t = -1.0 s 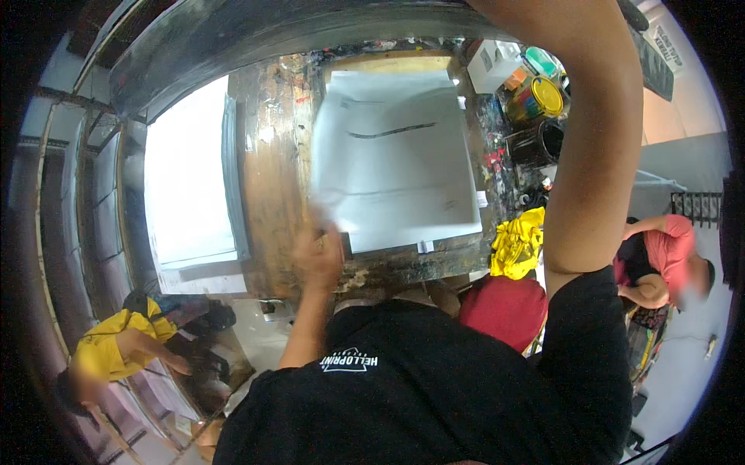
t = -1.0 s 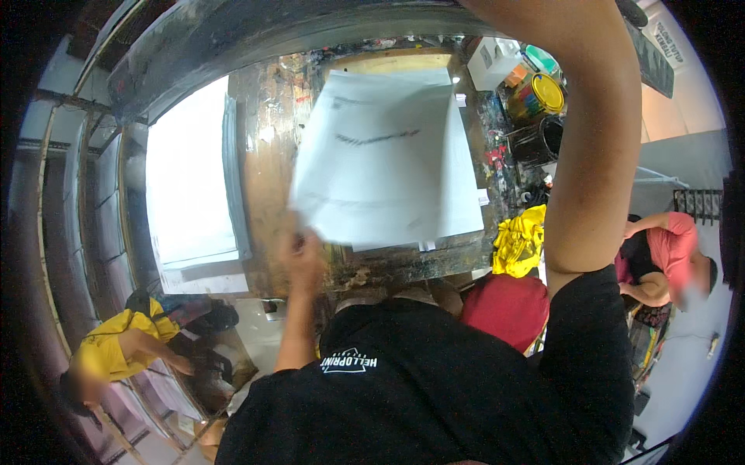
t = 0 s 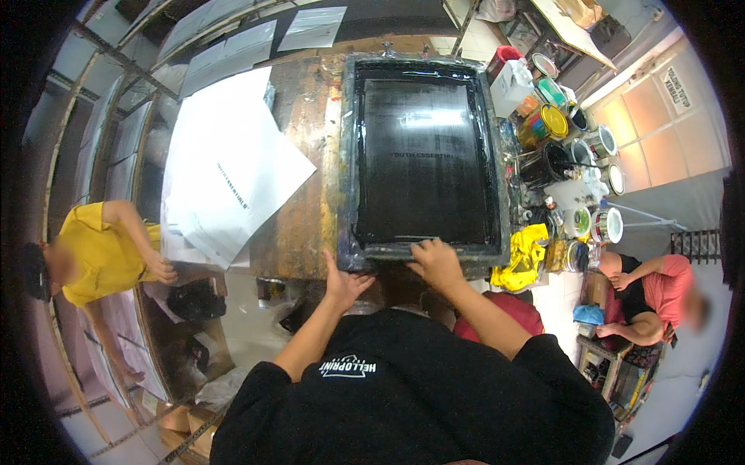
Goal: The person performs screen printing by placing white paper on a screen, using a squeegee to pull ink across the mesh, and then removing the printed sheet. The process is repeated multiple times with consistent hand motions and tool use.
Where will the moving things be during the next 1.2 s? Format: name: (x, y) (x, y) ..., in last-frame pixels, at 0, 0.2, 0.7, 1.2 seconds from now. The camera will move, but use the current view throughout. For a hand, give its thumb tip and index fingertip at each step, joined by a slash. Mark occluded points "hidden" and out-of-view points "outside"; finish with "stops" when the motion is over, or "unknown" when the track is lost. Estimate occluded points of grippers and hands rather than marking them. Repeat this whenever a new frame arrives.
long ink-stained squeegee: (425, 250) (427, 208) (420, 76) (437, 229)
left hand: (326, 248)/(357, 258) (327, 255)/(355, 272) (332, 278)/(361, 290) (315, 264)/(346, 264)
right hand: (411, 264)/(415, 247) (409, 225)/(410, 199) (403, 81)/(412, 75) (409, 230)/(424, 212)

